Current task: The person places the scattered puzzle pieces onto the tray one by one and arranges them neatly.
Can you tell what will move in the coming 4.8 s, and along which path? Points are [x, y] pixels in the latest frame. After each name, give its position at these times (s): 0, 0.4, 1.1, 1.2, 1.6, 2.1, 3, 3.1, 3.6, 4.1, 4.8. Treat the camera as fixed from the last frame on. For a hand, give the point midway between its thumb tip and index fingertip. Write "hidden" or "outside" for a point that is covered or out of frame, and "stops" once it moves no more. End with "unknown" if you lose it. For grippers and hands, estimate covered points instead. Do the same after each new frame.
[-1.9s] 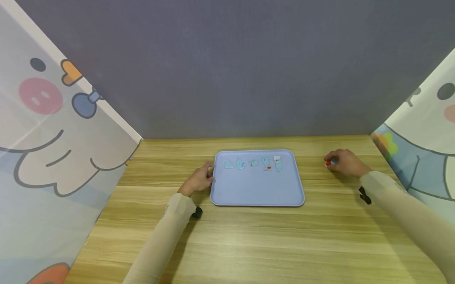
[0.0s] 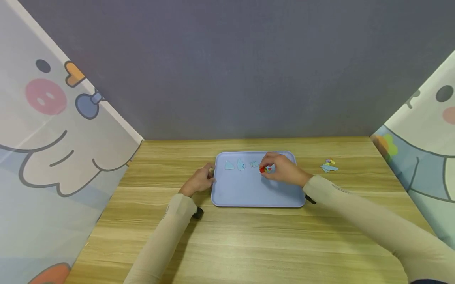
red and yellow puzzle piece: [265, 169] [247, 178] [233, 180] stops
long light blue puzzle piece: [332, 169] [332, 169] [332, 169] [332, 169] [332, 169] [332, 169] hidden hidden hidden [326, 164] [321, 163]
right hand: [262, 175] [244, 183] [230, 185] [229, 185] [232, 183] [246, 171] [299, 158] [306, 158] [326, 162] [329, 167] [324, 165]

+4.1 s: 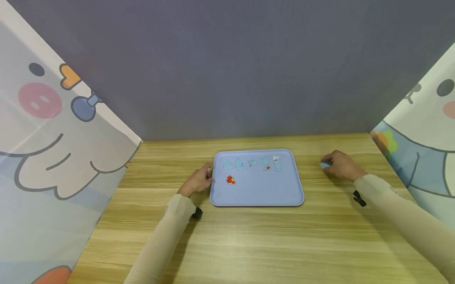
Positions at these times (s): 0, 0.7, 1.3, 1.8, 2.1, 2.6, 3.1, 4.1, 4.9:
long light blue puzzle piece: [325, 165] [320, 164] [300, 161] [281, 164] [267, 168] [248, 182] [244, 181] [246, 185] [246, 185]
right hand: [328, 167] [322, 166] [300, 163] [278, 169] [265, 174] [248, 185] [243, 184] [267, 175] [307, 163]

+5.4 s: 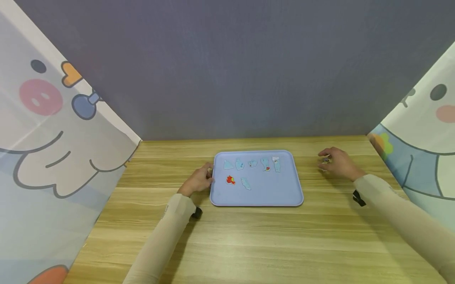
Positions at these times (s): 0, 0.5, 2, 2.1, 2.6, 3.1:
blue and yellow puzzle piece: [326, 162] [326, 164] [307, 161] [301, 162] [277, 169] [260, 182]
right hand: [322, 162] [328, 165] [309, 163] [304, 165] [279, 176] [261, 187]

